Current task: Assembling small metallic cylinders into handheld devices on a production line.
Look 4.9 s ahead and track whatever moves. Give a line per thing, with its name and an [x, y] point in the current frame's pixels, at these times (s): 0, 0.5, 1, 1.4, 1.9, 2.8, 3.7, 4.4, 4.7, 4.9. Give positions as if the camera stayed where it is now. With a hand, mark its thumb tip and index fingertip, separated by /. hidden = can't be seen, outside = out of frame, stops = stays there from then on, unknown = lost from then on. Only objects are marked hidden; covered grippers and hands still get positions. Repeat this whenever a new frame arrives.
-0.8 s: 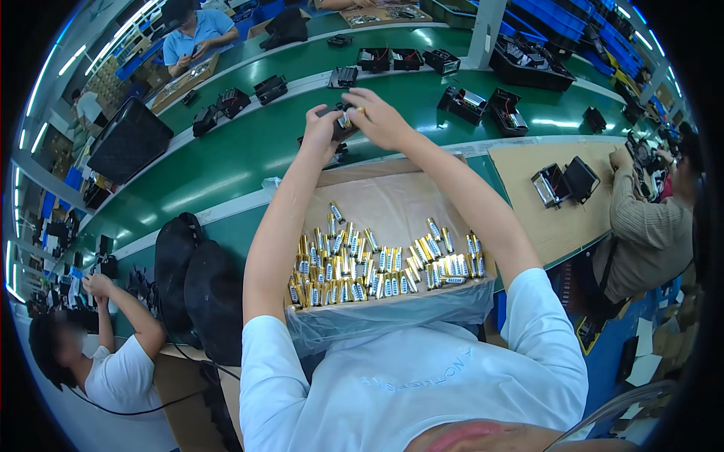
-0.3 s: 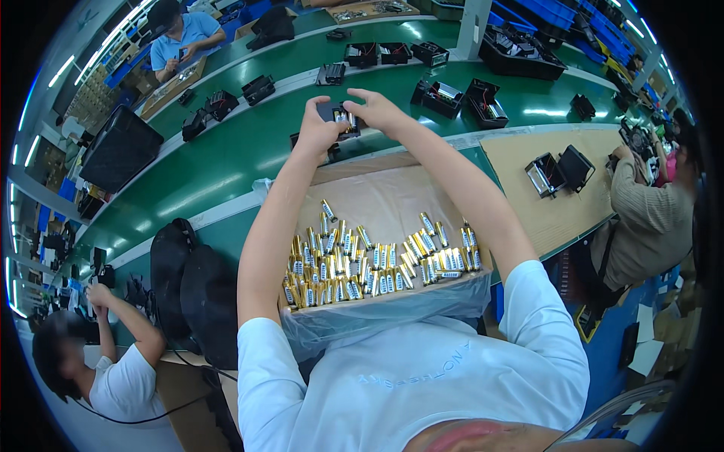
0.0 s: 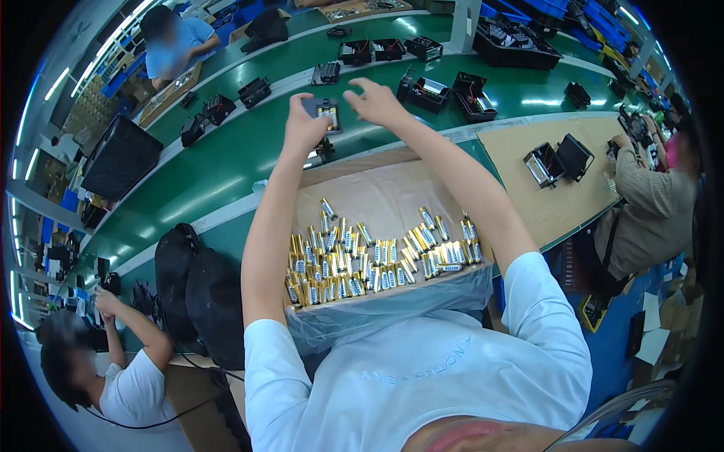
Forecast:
black device with battery compartment: [322, 122] [137, 226] stops
black device with battery compartment: [425, 93] [363, 113] [328, 144] [313, 156] [305, 141] [226, 153] [205, 161] [194, 161] [197, 158] [199, 157]
handful of gold batteries: hidden hidden [435, 218] [434, 215] [425, 211] [289, 98] [259, 121] [253, 126] [248, 130] [246, 132]
left hand: [325, 122]/[312, 100] [322, 109]/[313, 91] [344, 117]/[341, 110] [330, 118]/[329, 107] [313, 120]/[312, 106] [281, 107]/[287, 107] [262, 116]/[255, 113] [253, 119]/[242, 116] [254, 123]/[240, 119] [252, 124]/[237, 121]
right hand: [353, 93]/[356, 86] [380, 98]/[376, 93] [454, 219]/[453, 207] [445, 224]/[441, 209] [429, 214]/[433, 199] [284, 103]/[297, 103] [260, 97]/[260, 95] [253, 116]/[266, 114] [240, 112]/[245, 111] [241, 114]/[246, 113]

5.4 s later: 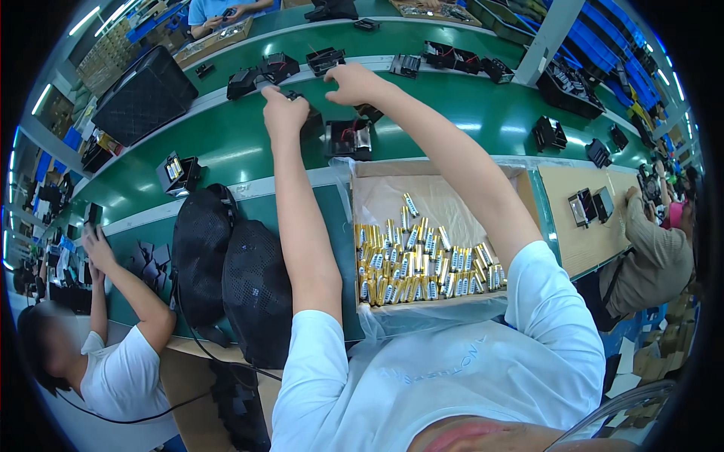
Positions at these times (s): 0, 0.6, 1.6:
black device with battery compartment: [301, 111] [307, 153] [307, 153]
black device with battery compartment: [351, 136] [400, 136] [425, 145]
gold battery: [405, 216] [405, 216] [418, 206]
left hand: [300, 100]/[278, 91] [372, 100]/[360, 95] [391, 100]/[392, 99]
right hand: [323, 96]/[327, 78] [370, 99]/[385, 106] [423, 206]/[433, 205]

